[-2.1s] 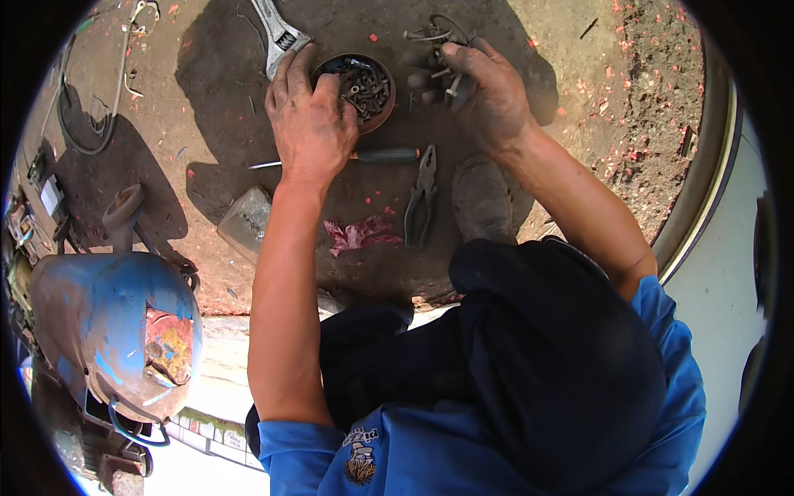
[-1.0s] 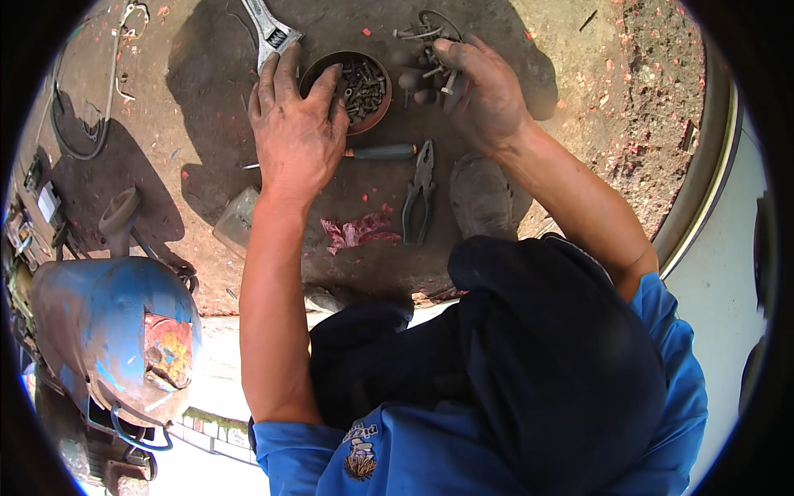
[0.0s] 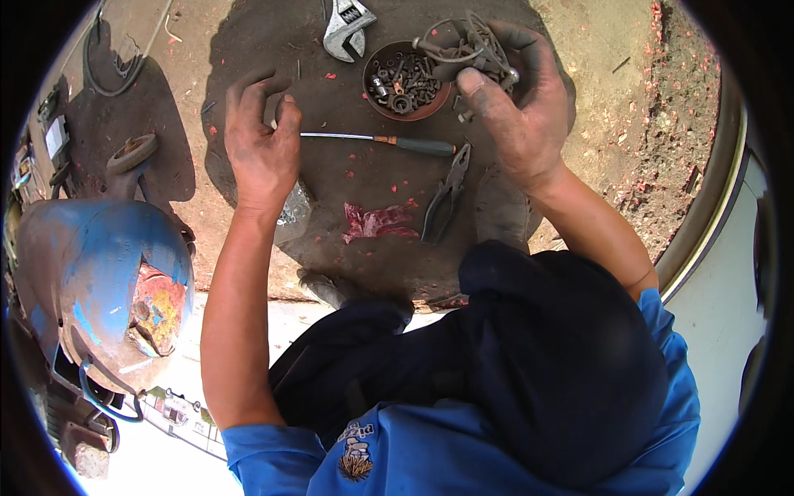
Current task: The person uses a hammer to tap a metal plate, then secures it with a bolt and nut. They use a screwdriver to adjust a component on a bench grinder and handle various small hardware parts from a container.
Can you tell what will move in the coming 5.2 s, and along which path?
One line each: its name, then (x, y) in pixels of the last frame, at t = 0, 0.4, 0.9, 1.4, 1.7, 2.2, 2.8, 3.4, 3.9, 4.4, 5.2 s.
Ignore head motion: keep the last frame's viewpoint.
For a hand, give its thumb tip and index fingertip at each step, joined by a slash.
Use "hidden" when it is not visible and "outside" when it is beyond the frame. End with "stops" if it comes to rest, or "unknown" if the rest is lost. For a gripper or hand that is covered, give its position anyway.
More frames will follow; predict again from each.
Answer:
round brown tin of bolts: (407, 81) (407, 81) (407, 81) (407, 81) (407, 81) (407, 81) (407, 81) (427, 62) (428, 62) (426, 35) (412, 30)
bunch of bolts and wire rings: (469, 52) (507, 31) (503, 57) (453, 61) (446, 41) hidden hidden hidden hidden hidden hidden
clear plastic box of washers: (292, 211) (292, 211) (292, 211) (292, 211) (292, 211) (292, 211) (292, 211) (292, 211) (277, 197) (257, 216) (257, 216)
left hand: (287, 100)/(284, 82) (381, 84)/(385, 66) (405, 63)/(406, 62) (356, 64)/(347, 57) (342, 77)/(340, 72) (446, 130)/(443, 114) (244, 198)/(242, 184) (288, 230)/(270, 220) (288, 210)/(280, 202) (258, 221)/(252, 212) (322, 236)/(297, 206)
right hand: (484, 70)/(498, 29) (515, 40)/(505, 25) (507, 58)/(505, 45) (442, 74)/(466, 48) (418, 64)/(442, 36) (450, 126)/(450, 129) (598, 28)/(590, 14) (465, 81)/(473, 68) (456, 73)/(456, 65) (464, 43)/(465, 33) (441, 130)/(438, 121)

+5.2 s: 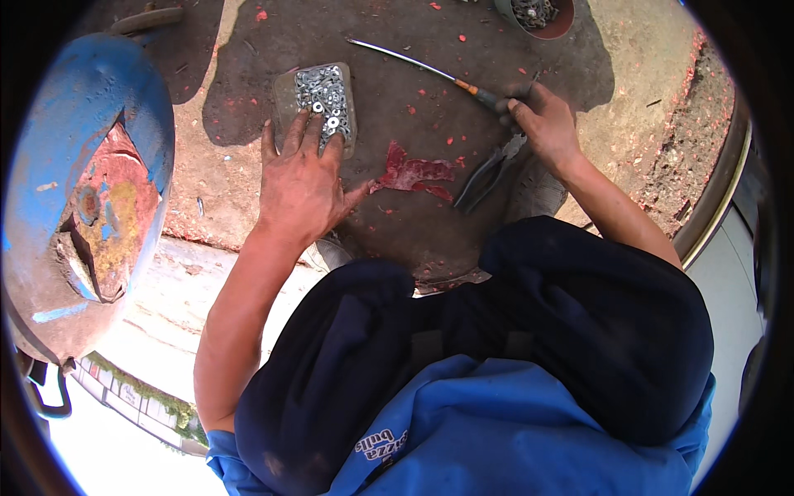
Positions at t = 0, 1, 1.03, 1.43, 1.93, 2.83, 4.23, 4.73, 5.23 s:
clear plastic box of washers: (316, 105) (316, 105) (316, 105) (316, 105) (316, 105) (313, 60) hidden hidden hidden
left hand: (355, 174)/(334, 132) (321, 122)/(316, 120) (321, 122)/(316, 119) (322, 128)/(321, 127) (321, 132)/(314, 132) (313, 128)/(310, 124) unknown
right hand: (513, 100)/(506, 93) (507, 104)/(499, 95) (507, 104)/(500, 95) (507, 107)/(499, 99) (505, 108)/(495, 100) (518, 76)/(521, 64) unknown

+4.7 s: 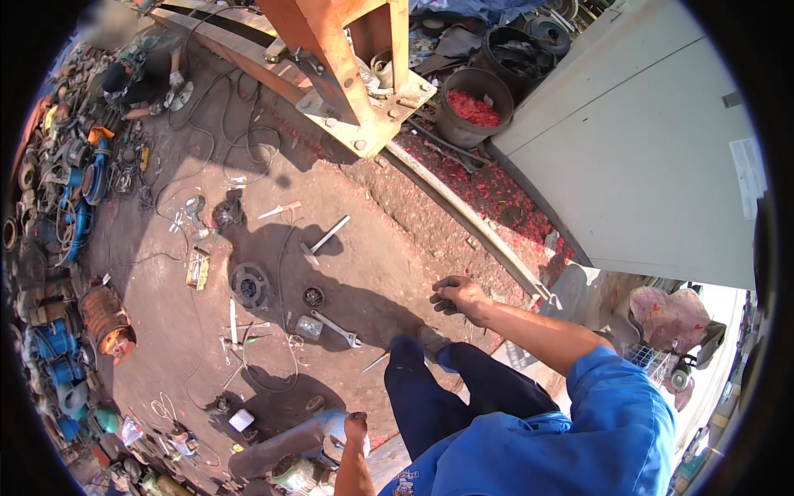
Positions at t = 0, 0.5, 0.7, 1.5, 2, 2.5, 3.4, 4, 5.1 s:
crumpled clear plastic bag: hidden (365, 75) (365, 75) (372, 63) (373, 168) (352, 196) (354, 234) (288, 237) (408, 434)
white container of brass screws: hidden hidden hidden hidden (344, 98) (344, 98) (369, 61) (337, 186) (406, 434)
left hand: (365, 418)/(364, 417) (305, 320)/(307, 321) (292, 309)/(294, 309) (355, 249)/(355, 252) (399, 169)/(396, 171) (361, 190)/(351, 192) (360, 235)/(357, 236) (292, 227)/(321, 214) (401, 418)/(397, 402)
right hand: (440, 292)/(434, 290) (394, 174)/(400, 173) (374, 108)/(386, 94) (394, 68)/(389, 70) (407, 187)/(407, 180) (364, 109)/(372, 125) (381, 85)/(385, 89) (402, 180)/(389, 163) (409, 369)/(399, 366)

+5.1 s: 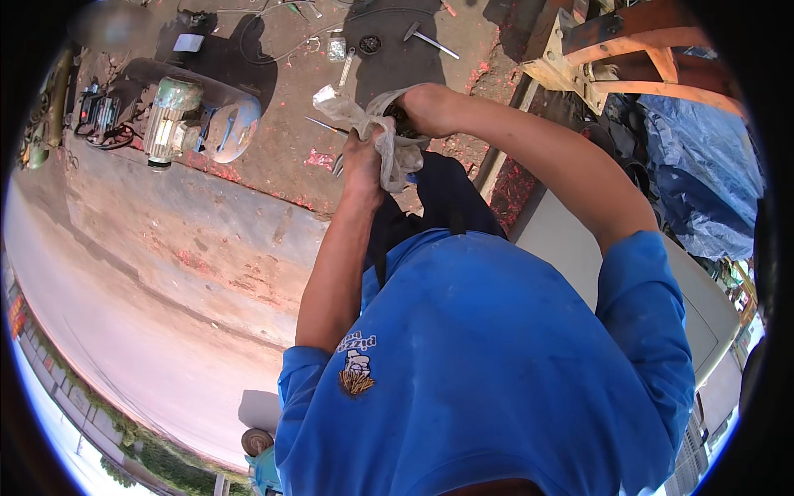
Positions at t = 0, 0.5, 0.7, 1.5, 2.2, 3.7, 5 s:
long screwdriver with dark and orange handle: (329, 126) (329, 126) (329, 126) (329, 126) (329, 126) (329, 126) (343, 144)
crumpled clear plastic bag: (368, 134) (318, 189) (317, 188) (305, 168) (337, 114) (315, 109) (315, 109)
white container of brass screws: (399, 118) (350, 157) (342, 156) (335, 141) (352, 103) stops
left hand: (389, 118)/(386, 116) (330, 173)/(328, 164) (325, 172)/(328, 164) (314, 157)/(328, 152) (342, 111)/(344, 115) (330, 163)/(334, 163) (262, 156)/(268, 150)
right hand: (413, 121)/(406, 114) (346, 173)/(343, 164) (344, 176)/(344, 166) (344, 152)/(355, 156) (360, 185)/(360, 187) (329, 166)/(336, 166) (354, 152)/(355, 143)

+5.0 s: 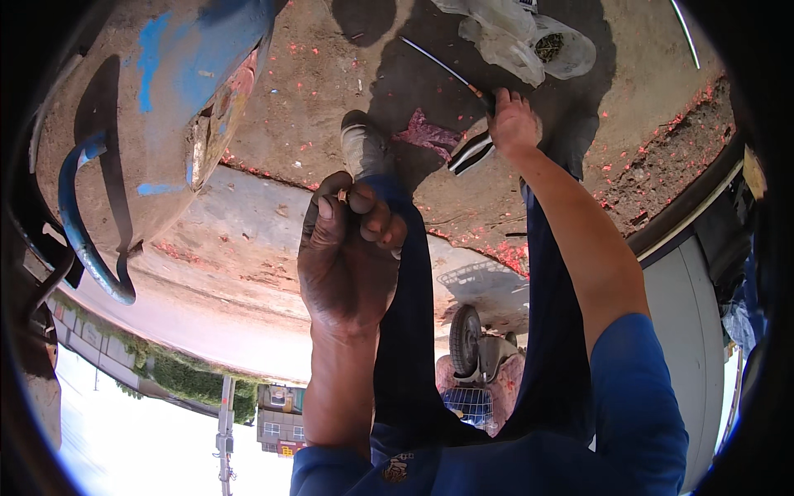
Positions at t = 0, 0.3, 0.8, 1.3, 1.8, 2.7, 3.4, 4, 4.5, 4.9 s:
long screwdriver with dark and orange handle: (470, 87) (457, 137) (529, 464) outside outside outside outside outside outside outside
small brass screw: hidden (314, 201) (167, 363) (53, 369) hidden (19, 279) (59, 261) (71, 230) (43, 275) (55, 258)
left hand: (310, 205)/(335, 180) (286, 209)/(306, 194) (141, 351)/(151, 365) (77, 455)/(88, 433) unknown
right hand: (494, 114)/(497, 95) (490, 179)/(499, 162) (588, 454)/(607, 455) outside outside outside outside outside outside outside

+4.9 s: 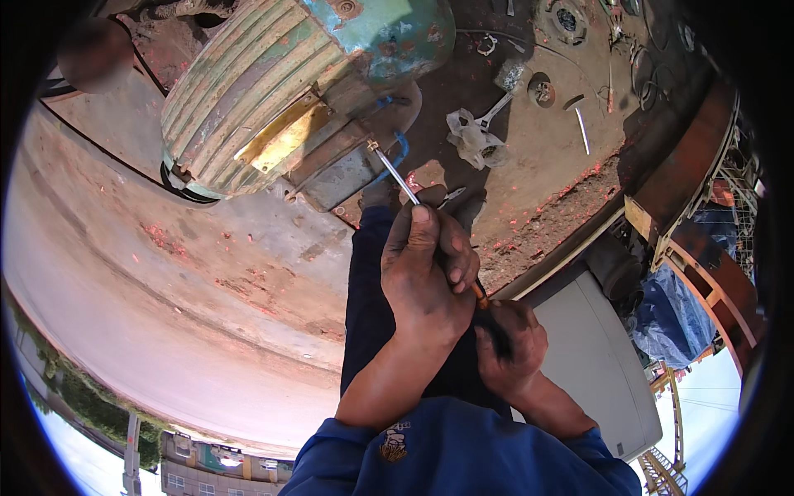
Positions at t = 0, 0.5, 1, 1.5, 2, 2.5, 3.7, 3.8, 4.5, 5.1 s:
long screwdriver with dark and orange handle: (464, 264) (467, 273) (450, 282) (448, 270) (448, 268) (452, 266) (452, 273) (454, 272) (490, 298) (479, 272)
small brass screw: (372, 146) (391, 170) (372, 165) (375, 152) (382, 148) (377, 150) (388, 156) (392, 156) (458, 190) (436, 162)
left hand: (414, 207)/(440, 211) (413, 202)/(439, 202) (391, 189)/(419, 174) (386, 161)/(407, 176) (397, 192)/(425, 188) (402, 187)/(429, 187) (418, 218)/(444, 211) (420, 218)/(446, 214) (429, 210)/(450, 204) (406, 185)/(436, 176)
right hand: (498, 332)/(488, 314) (486, 344)/(495, 322) (482, 323)/(468, 314) (495, 323)/(471, 315) (490, 306)/(460, 327) (494, 346)/(488, 316) (473, 348)/(475, 335) (475, 348)/(476, 335) (495, 346)/(498, 348) (489, 336)/(488, 333)

